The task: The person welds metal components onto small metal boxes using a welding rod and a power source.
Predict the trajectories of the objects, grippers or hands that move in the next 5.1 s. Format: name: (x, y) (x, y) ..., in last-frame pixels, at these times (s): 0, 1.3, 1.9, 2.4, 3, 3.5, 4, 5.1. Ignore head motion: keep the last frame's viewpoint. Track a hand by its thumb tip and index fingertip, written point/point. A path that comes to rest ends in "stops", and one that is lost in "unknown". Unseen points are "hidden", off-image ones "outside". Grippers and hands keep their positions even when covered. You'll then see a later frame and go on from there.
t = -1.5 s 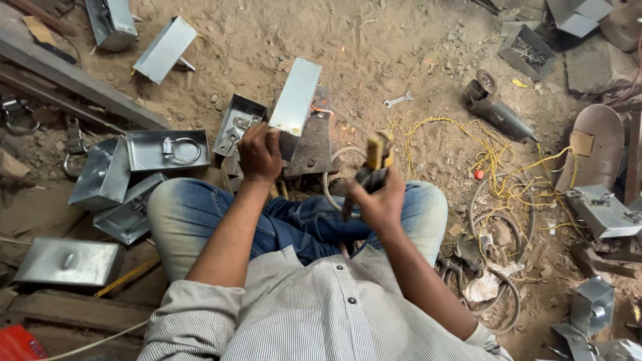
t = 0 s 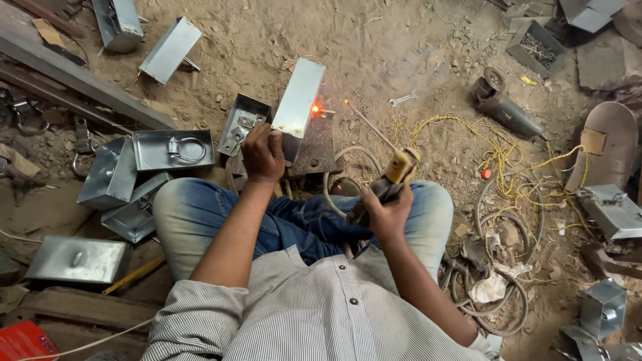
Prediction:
galvanized metal box with a central latch pin: (298, 105) (299, 139) (284, 135) (289, 129) (295, 133) stops
yellow and black electrode holder with welding rod: (389, 183) (403, 192) (393, 193) (361, 174) (357, 183) stops
left hand: (276, 128)/(276, 136) (219, 143)/(254, 125) (229, 140)/(249, 129) (231, 128)/(254, 124) stops
right hand: (366, 189)/(380, 182) (409, 185)/(397, 181) (390, 195)/(385, 189) (334, 191)/(352, 174) (330, 198)/(349, 188) (330, 202)/(348, 194) (330, 198)/(349, 190) (333, 198)/(351, 188)

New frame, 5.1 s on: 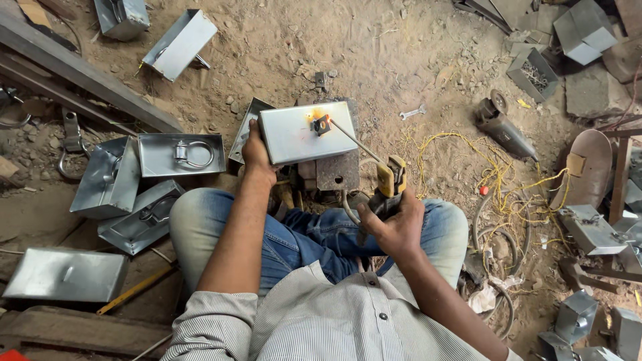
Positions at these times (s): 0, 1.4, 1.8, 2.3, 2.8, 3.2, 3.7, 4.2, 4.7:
galvanized metal box with a central latch pin: (308, 133) (309, 131) (327, 119) (332, 118) stops
yellow and black electrode holder with welding rod: (387, 192) (448, 219) (440, 216) (438, 214) (437, 210) (436, 209) (433, 210) stops
left hand: (251, 121)/(272, 121) (251, 120)/(271, 116) (273, 95)/(289, 103) (273, 107)/(279, 112) (298, 122)/(298, 114) (220, 112)/(222, 112) (249, 139)/(247, 135) (250, 141)/(251, 140) (247, 143)/(244, 146)
right hand: (362, 206)/(379, 197) (459, 213)/(446, 207) (446, 216)/(434, 208) (443, 213)/(432, 205) (436, 210)/(426, 203) (437, 208)/(427, 201) (432, 209)/(424, 202) stops

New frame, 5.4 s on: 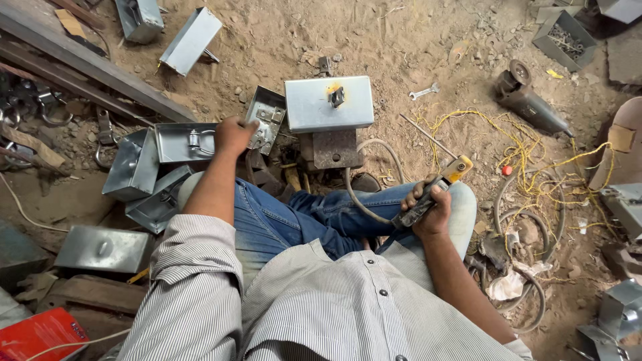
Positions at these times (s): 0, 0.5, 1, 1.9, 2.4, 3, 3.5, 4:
small metal tab with a hole: hidden hidden hidden hidden (303, 128) (310, 151) (313, 148) (312, 156)
left hand: (257, 125)/(250, 130) (262, 136)/(263, 136) (260, 138)/(260, 140) (261, 128)/(254, 129) (298, 140)/(297, 137) (309, 152)/(312, 144) (315, 155)/(311, 139) (311, 158)/(311, 154)

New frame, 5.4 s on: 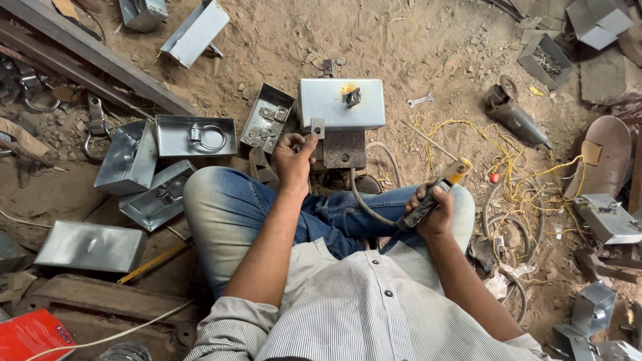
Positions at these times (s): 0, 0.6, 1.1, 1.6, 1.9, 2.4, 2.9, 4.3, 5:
yellow and black electrode holder with welding rod: (440, 190) (394, 170) (365, 164) (368, 163) (364, 163) (364, 163) (373, 162) (379, 163) (376, 175)
right hand: (437, 190)/(431, 183) (372, 190)/(390, 180) (344, 184)/(366, 169) (347, 181)/(365, 166) (343, 182)/(362, 167) (345, 184)/(363, 167) (362, 176)/(368, 159) (351, 178)/(374, 163) (355, 189)/(373, 180)

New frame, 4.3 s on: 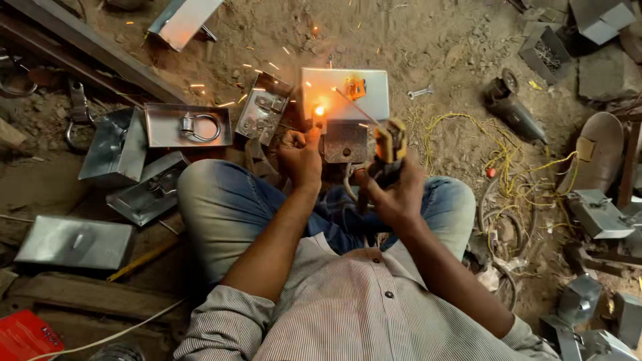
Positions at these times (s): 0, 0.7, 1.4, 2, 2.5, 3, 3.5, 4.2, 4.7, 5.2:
yellow and black electrode holder with welding rod: (388, 158) (384, 170) (381, 168) (376, 167) (375, 167) (381, 170) (354, 177) (350, 178) (351, 176) (361, 179)
left hand: (316, 129)/(306, 144) (314, 132)/(306, 135) (352, 196)/(355, 199) (352, 197)/(354, 198) (349, 194)/(354, 199) (350, 194)/(351, 202) (337, 191)/(331, 211) (332, 185)/(340, 208) (331, 183)/(337, 207) (325, 182)/(338, 199)
right hand: (359, 173)/(382, 158) (362, 184)/(380, 175) (357, 182)/(374, 171) (353, 183)/(371, 168) (355, 183)/(370, 163) (355, 183)/(373, 171) (335, 196)/(357, 174) (338, 199)/(356, 178) (337, 199)/(356, 182) (340, 193)/(358, 173)

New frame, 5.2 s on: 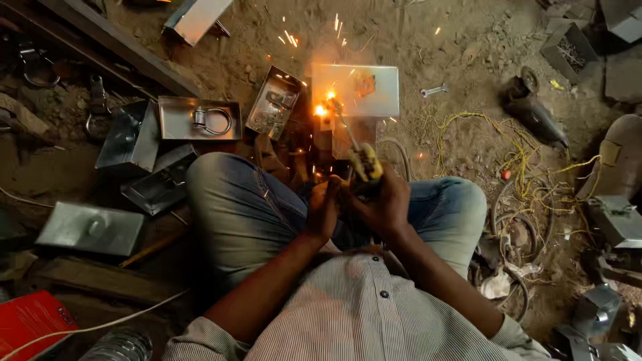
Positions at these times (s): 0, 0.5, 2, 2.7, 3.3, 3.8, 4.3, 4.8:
yellow and black electrode holder with welding rod: (366, 173) (410, 181) (436, 191) stops
small metal tab with a hole: hidden hidden (350, 189) (357, 176) (366, 180) (357, 165) (340, 182) (358, 196)
left hand: (331, 176)/(344, 194) (334, 173)/(350, 185) (348, 190)/(347, 175) (350, 168)/(350, 167) (356, 169)/(358, 173) (361, 181)/(358, 148) (350, 175)/(356, 157) (365, 205)/(378, 195)
right hand: (344, 186)/(363, 168) (381, 193)/(401, 179) (434, 187)/(431, 184) stops

